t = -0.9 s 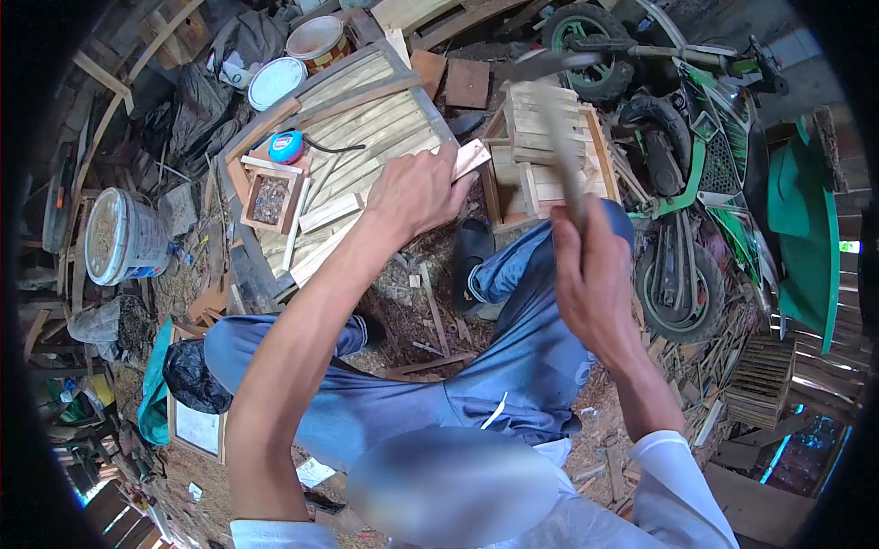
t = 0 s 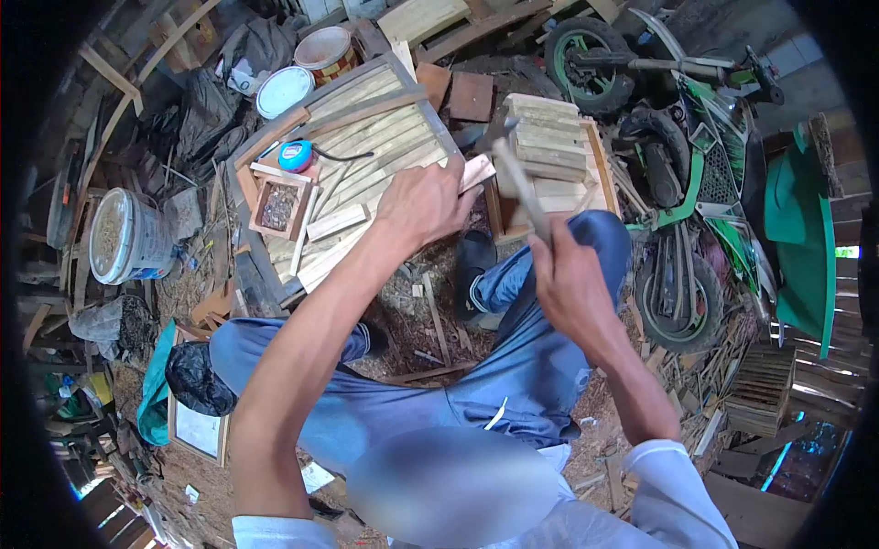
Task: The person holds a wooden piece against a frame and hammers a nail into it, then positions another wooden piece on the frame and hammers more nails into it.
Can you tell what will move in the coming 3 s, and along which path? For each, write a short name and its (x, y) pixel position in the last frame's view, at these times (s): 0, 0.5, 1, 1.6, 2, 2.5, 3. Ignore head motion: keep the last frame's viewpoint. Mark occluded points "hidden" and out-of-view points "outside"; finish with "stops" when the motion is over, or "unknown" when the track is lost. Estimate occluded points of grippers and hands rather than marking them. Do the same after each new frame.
claw hammer with wooden handle: (518, 178) (520, 181) (528, 164) (515, 185) (530, 162) (513, 203) (525, 161)

